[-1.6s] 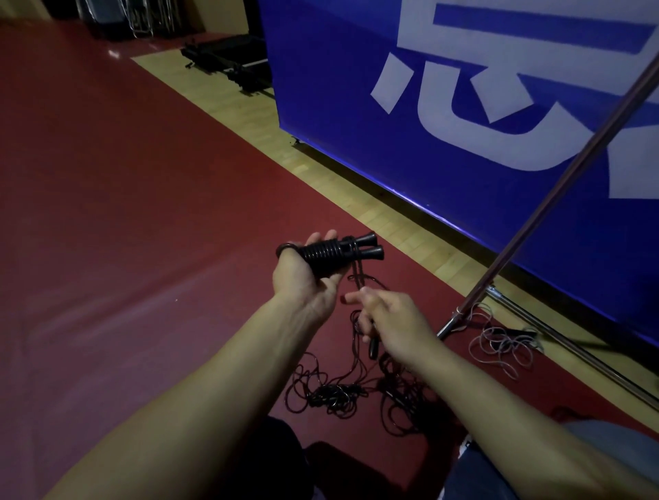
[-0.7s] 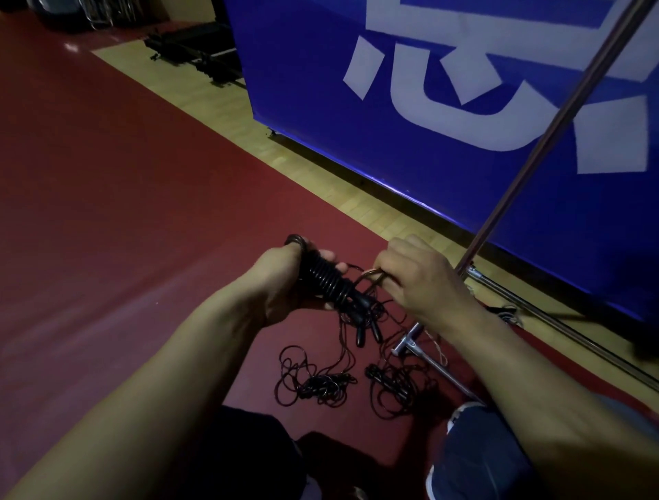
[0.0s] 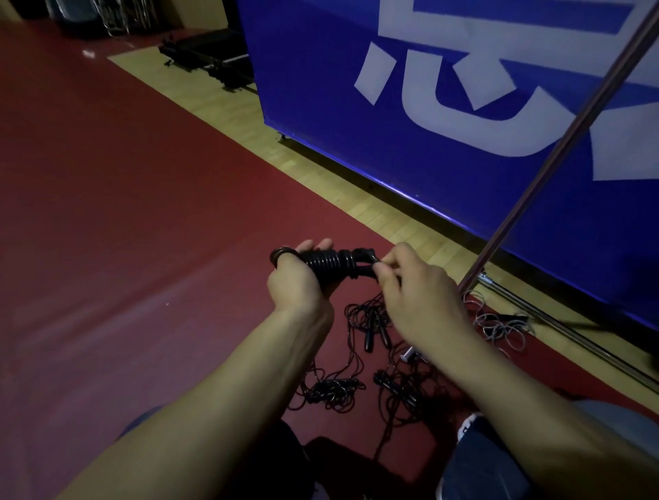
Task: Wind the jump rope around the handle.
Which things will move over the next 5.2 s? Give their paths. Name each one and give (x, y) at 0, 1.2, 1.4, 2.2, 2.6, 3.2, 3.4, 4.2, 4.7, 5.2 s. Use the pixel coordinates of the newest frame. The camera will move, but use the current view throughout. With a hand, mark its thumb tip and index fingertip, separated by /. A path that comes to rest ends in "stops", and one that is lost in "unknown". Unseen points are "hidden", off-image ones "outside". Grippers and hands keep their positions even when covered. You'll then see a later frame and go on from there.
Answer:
black jump rope: (329, 264) (302, 240) (284, 232) (271, 228) (310, 237) (314, 244) (306, 240) (321, 270) (327, 268) (327, 264)
left hand: (301, 258)/(314, 244) (284, 233)/(286, 222) (267, 232)/(268, 219) (256, 226)/(258, 213) (292, 228)/(293, 218) (300, 235)/(300, 223) (291, 233)/(291, 220) (291, 249)/(306, 246) (297, 259)/(311, 252) (297, 252)/(310, 246)
right hand: (377, 260)/(382, 268) (355, 298)/(351, 320) (381, 265)/(367, 277) (356, 289)/(353, 275) (381, 290)/(371, 249) (362, 295)/(347, 300) (356, 279)/(352, 268) (371, 283)/(362, 262) (354, 278)/(352, 290) (357, 277)/(347, 289)

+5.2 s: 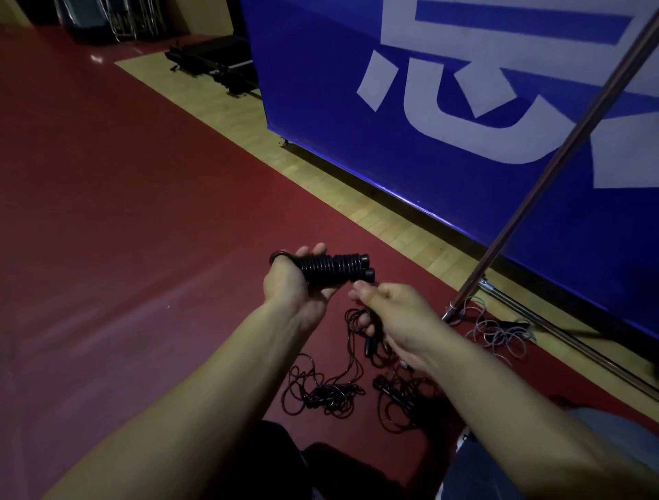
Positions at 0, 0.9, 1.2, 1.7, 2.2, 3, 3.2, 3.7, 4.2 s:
black jump rope: (327, 268) (331, 268) (339, 262) (323, 251) (280, 227) (261, 221) (282, 222) (332, 282) (313, 262)
left hand: (298, 256)/(311, 251) (305, 257)/(316, 250) (311, 245)/(342, 242) (300, 241)/(316, 232) (255, 227)/(267, 212) (242, 227)/(247, 210) (267, 220)/(272, 205) (313, 243)/(328, 254) (282, 245)/(302, 243)
right hand: (357, 282)/(347, 294) (358, 267)/(346, 265) (366, 265)/(351, 269) (346, 281)/(340, 303) (393, 254)/(383, 257) (354, 288)/(346, 282) (370, 287)/(366, 295) (420, 260)/(402, 244) (357, 302)/(352, 275)

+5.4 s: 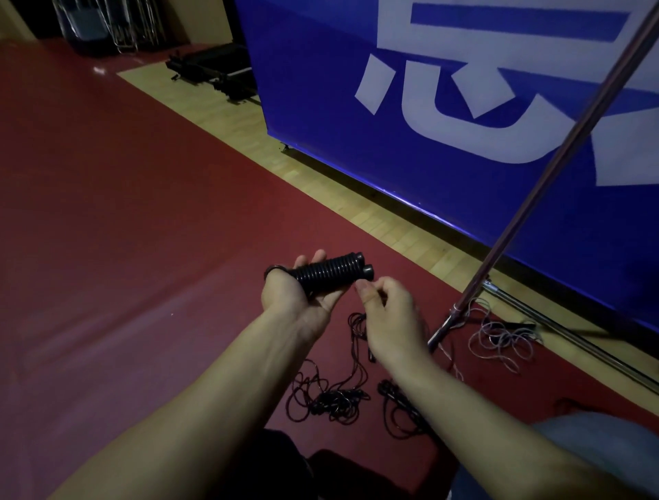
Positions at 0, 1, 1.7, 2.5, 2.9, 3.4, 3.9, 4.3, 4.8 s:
black jump rope: (325, 274) (324, 254) (270, 227) (266, 229) (266, 232) (306, 240) (279, 230) (349, 300) (343, 299)
left hand: (296, 264)/(313, 255) (299, 242)/(310, 237) (252, 228)/(258, 214) (250, 231)/(253, 214) (250, 233)/(253, 216) (286, 226)/(290, 221) (264, 224)/(265, 211) (326, 254)/(340, 261) (317, 269)/(335, 271)
right hand: (361, 278)/(360, 298) (361, 274)/(341, 289) (346, 311)/(336, 312) (347, 322)/(344, 329) (380, 302)/(363, 307) (369, 309)/(353, 308) (344, 318)/(336, 328) (394, 293)/(375, 294) (393, 290)/(374, 269)

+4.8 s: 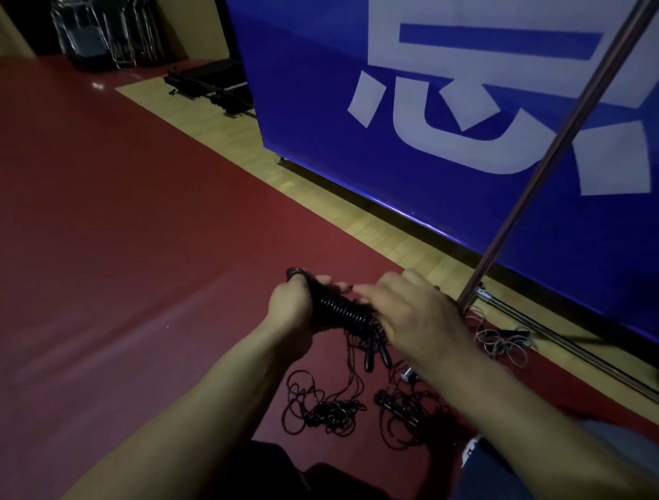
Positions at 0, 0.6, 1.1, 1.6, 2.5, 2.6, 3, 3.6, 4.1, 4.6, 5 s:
black jump rope: (335, 309) (354, 285) (354, 313) (332, 355) (380, 306) (388, 318) (375, 360) (514, 446) (482, 430) (452, 437) (442, 426)
left hand: (309, 280)/(327, 282) (330, 267)/(344, 263) (340, 288)/(356, 287) (324, 309)/(340, 318) (351, 259)/(369, 259) (361, 262)/(386, 270) (368, 311)/(385, 308) (483, 359)/(488, 358) (469, 387)/(474, 399) (462, 392)/(422, 443) (448, 423)/(429, 443)
right hand: (382, 299)/(364, 279) (349, 330)/(338, 350) (348, 328)/(352, 306) (403, 292)/(403, 295) (317, 378)/(313, 398) (322, 364)/(323, 389) (396, 307)/(390, 311) (544, 438)/(498, 374) (491, 394)/(464, 374) (455, 392)/(442, 347) (436, 417)/(429, 382)

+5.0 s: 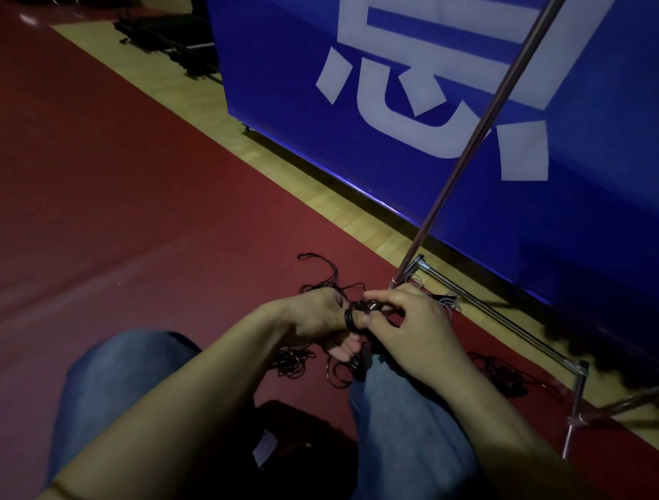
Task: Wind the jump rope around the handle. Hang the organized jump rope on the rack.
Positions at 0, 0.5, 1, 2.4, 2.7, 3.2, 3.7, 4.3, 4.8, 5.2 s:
black jump rope: (369, 320) (382, 324) (385, 318) (379, 287) (399, 291) (480, 260) (539, 209) outside outside (634, 3)
left hand: (374, 320)/(359, 336) (366, 311)/(365, 330) (363, 311)/(371, 334) (344, 240)/(354, 266) (354, 200)/(377, 200) (423, 198)/(445, 205) (535, 130)/(546, 171) outside outside outside
right hand: (364, 309)/(362, 288) (376, 306)/(371, 281) (376, 309)/(363, 283) (366, 279)/(364, 275) (383, 235)/(363, 237) (480, 201)/(455, 199) (576, 91)/(537, 114) outside/(653, 25) outside outside

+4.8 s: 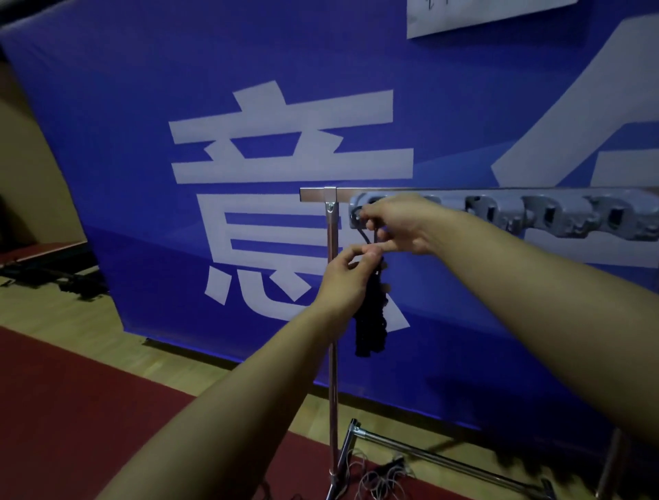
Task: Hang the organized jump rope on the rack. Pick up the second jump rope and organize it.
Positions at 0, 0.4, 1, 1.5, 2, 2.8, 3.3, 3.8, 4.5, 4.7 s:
black jump rope: (371, 309) (347, 284) (353, 256) (353, 256) hidden hidden hidden hidden hidden hidden
black jump rope: outside outside outside outside outside outside outside (211, 492) (213, 492) outside
left hand: (380, 248)/(382, 254) (353, 241)/(359, 252) (301, 320)/(304, 316) outside outside outside outside outside/(170, 499) outside outside
right hand: (363, 215)/(357, 218) (353, 209)/(357, 211) (314, 290)/(304, 300) (178, 478)/(163, 482) outside outside outside (187, 496)/outside (197, 474)/(183, 485) (189, 475)/outside

